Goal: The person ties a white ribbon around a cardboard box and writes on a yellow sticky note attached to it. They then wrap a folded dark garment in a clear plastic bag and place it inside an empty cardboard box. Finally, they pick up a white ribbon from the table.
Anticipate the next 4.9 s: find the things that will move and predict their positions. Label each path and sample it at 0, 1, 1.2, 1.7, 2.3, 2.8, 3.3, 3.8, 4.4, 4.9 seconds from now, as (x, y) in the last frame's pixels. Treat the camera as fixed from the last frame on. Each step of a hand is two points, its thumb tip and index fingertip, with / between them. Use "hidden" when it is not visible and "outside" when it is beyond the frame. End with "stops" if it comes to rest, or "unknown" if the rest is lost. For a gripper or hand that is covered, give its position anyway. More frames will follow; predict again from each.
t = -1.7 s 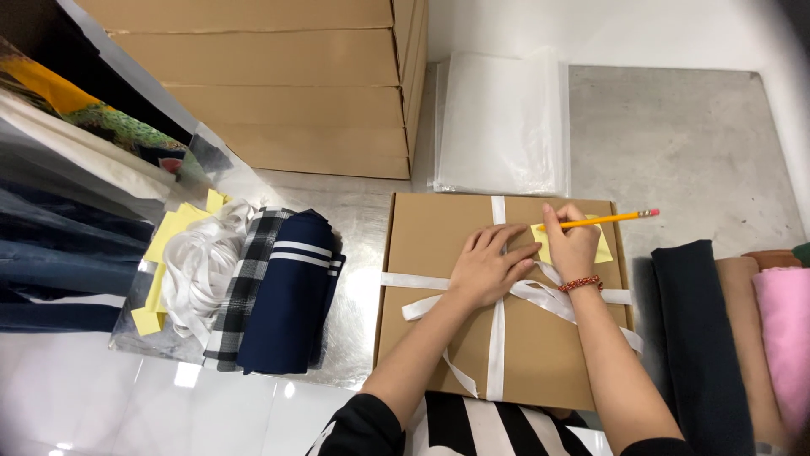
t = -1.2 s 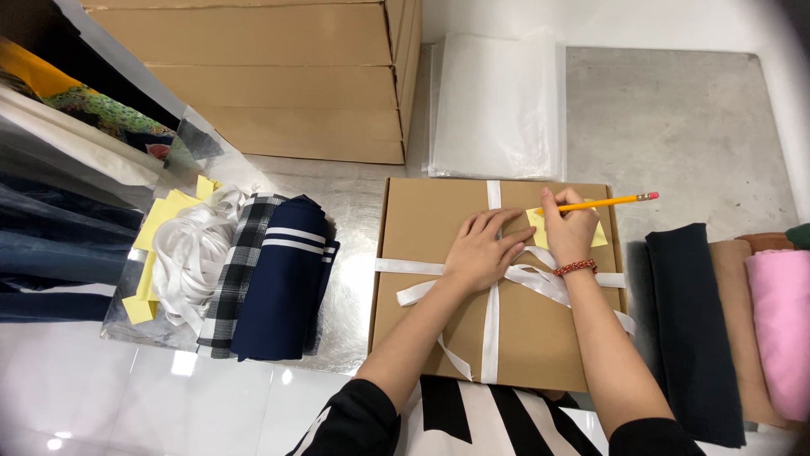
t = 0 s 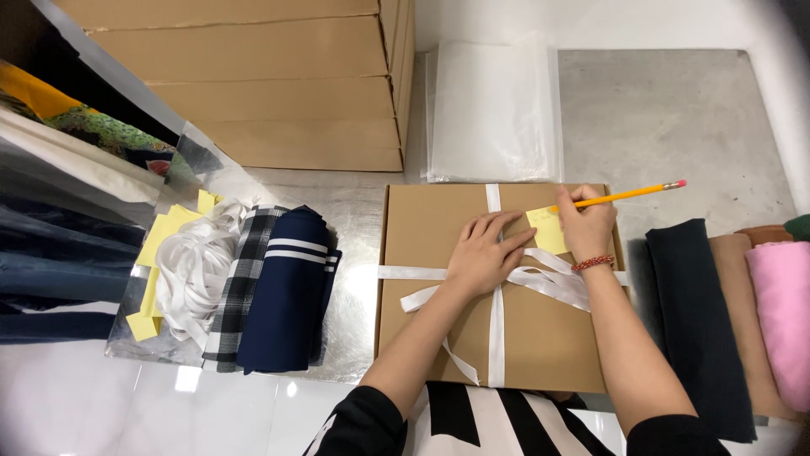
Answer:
yellow pencil: (618, 196) (613, 202) (608, 200) (615, 200) (617, 205) (632, 202) (643, 203) (650, 216) (633, 196) (637, 200)
left hand: (522, 251)/(532, 234) (520, 251)/(533, 234) (520, 251)/(532, 234) (520, 251)/(532, 235) (532, 233)/(527, 208) stops
right hand: (562, 188)/(563, 203) (557, 189)/(560, 207) (555, 192)/(558, 205) (562, 187)/(563, 205) (570, 189)/(572, 202) (571, 182)/(576, 188) (591, 183)/(590, 201) (610, 180)/(603, 187) (573, 183)/(580, 197) (577, 184)/(582, 198)

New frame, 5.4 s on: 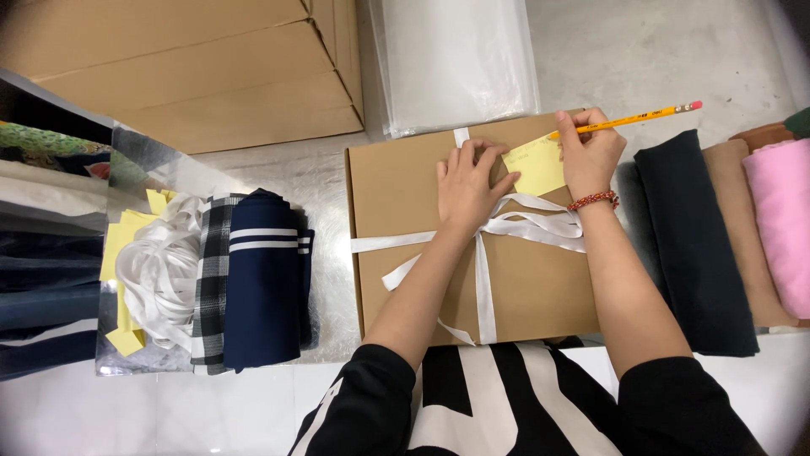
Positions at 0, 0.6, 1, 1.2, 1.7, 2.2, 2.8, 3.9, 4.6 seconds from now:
yellow pencil: (624, 122) (622, 124) (625, 120) (625, 122) (625, 125) (626, 123) (587, 123) (584, 125) (592, 121)
right hand: (561, 111)/(565, 128) (560, 111)/(566, 128) (568, 109)/(567, 124) (567, 109)/(568, 123) (573, 108)/(570, 124) (576, 108)/(572, 124) (528, 123)/(525, 147) stops

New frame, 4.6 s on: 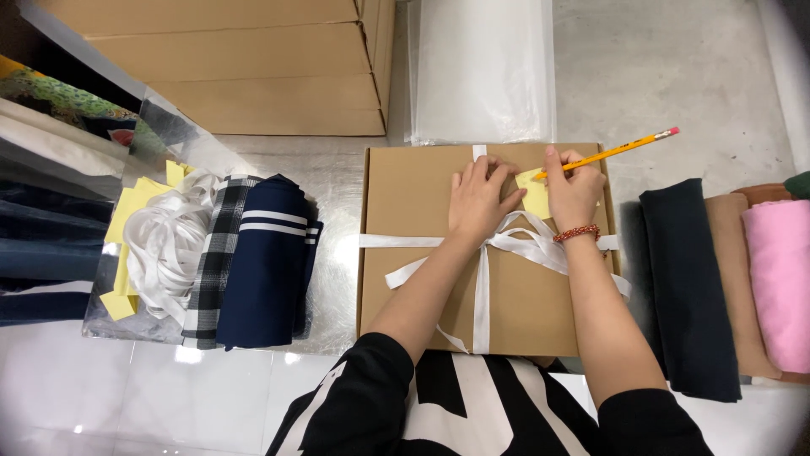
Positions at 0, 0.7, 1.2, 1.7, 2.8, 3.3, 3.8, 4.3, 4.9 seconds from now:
yellow pencil: (606, 153) (607, 152) (594, 185) (584, 186) (552, 189) (558, 190) (544, 181) (542, 171) (550, 168)
yellow sticky note: (540, 193) (540, 193) (553, 187) (550, 190) (520, 189) (523, 192) (516, 186) stops
left hand: (521, 196)/(514, 175) (519, 197)/(514, 176) (519, 196)/(511, 176) (515, 189)/(506, 170) (482, 178)/(481, 167) (474, 174)/(476, 166) (480, 209)/(485, 170) (487, 208)/(486, 182) (486, 210)/(487, 186)
right hand: (547, 147)/(544, 170) (554, 146)/(549, 168) (612, 140)/(603, 132) (578, 160)/(585, 159) (545, 161)/(552, 159) (545, 165)/(553, 160) (532, 159)/(537, 154) (528, 156)/(548, 144) (540, 149)/(553, 144)

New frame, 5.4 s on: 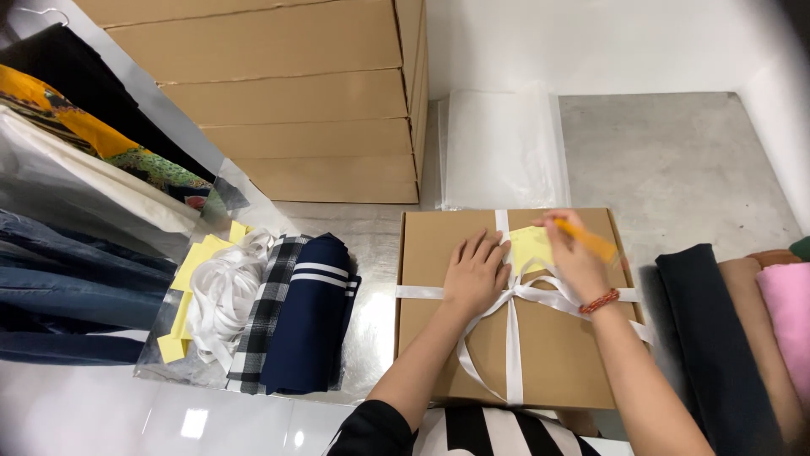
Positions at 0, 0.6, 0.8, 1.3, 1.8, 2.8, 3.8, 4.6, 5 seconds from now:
yellow pencil: (586, 239) (542, 268) (550, 263) (548, 276) (549, 265) hidden outside outside outside
yellow sticky note: (532, 248) (530, 247) (531, 247) (529, 244) (528, 246) (522, 272) (691, 140) (805, 93) outside
cardboard box tied with white ribbon: (514, 304) (514, 304) (514, 304) (514, 304) (514, 304) (510, 312) (640, 213) (769, 154) (795, 122)
left hand: (508, 268)/(508, 247) (507, 268)/(506, 246) (507, 270)/(506, 246) (504, 273)/(504, 247) (503, 273)/(502, 245) (398, 348)/(388, 322) (505, 251)/(478, 211) (660, 148)/(618, 136) (666, 125)/(625, 125)
right hand: (550, 224)/(545, 217) (538, 247)/(539, 220) (546, 243)/(547, 218) (539, 253)/(538, 233) (548, 248)/(557, 251) (628, 411)/(631, 429) outside outside outside

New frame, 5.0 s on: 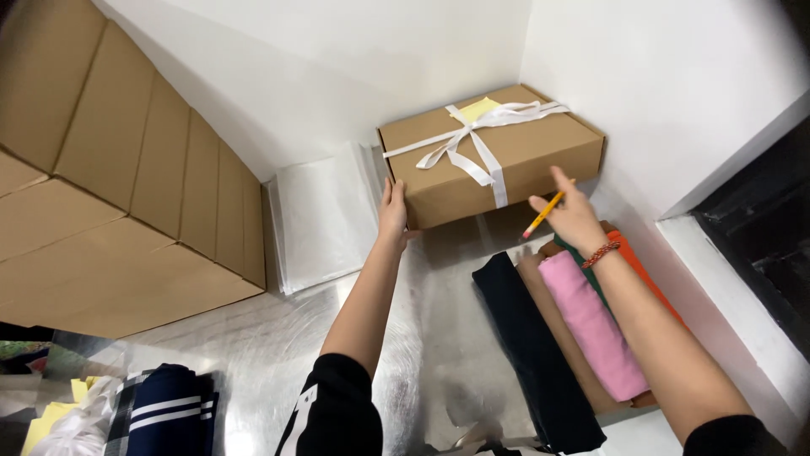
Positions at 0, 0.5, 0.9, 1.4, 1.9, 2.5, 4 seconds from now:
yellow pencil: (547, 210) (510, 209) (504, 206) (405, 308) (249, 403) (94, 423) (125, 334)
cardboard box tied with white ribbon: (489, 149) (482, 155) (474, 152) (405, 193) stops
left hand: (402, 177)/(388, 178) (416, 201)/(405, 198) (397, 199)/(400, 191) (389, 322)/(397, 317) (227, 444)/(235, 446) outside/(56, 454) (109, 350)/(117, 343)
right hand: (530, 198)/(554, 166) (491, 204)/(525, 196) (485, 204)/(513, 189) (399, 303)/(386, 262) (247, 414)/(228, 385) (160, 410)/(168, 373) (230, 383)/(239, 354)

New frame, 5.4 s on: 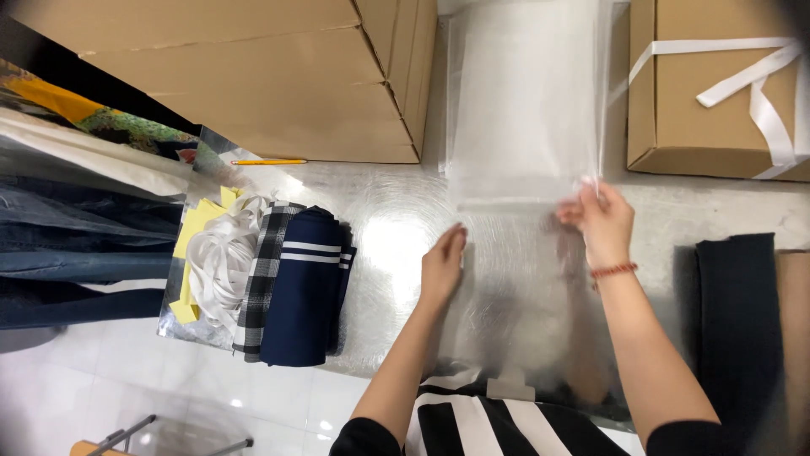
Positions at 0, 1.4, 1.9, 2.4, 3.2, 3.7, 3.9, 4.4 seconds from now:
clear plastic bag: (529, 111) (424, 377) (497, 398) (494, 304) (469, 342) (466, 337) (464, 354) (474, 343)
left hand: (460, 235)/(461, 223) (405, 362)/(409, 349) (428, 211)/(426, 206) (436, 271)/(451, 257) (413, 370)/(415, 367) (403, 367)/(403, 368) (423, 364)/(436, 361) (441, 359)/(451, 333)
right hand: (585, 189)/(584, 181) (435, 330)/(443, 328) (650, 427)/(647, 419) (518, 381)/(520, 372) (424, 407)/(423, 387) (532, 409)/(570, 388) (518, 414)/(564, 397) (467, 355)/(488, 324)

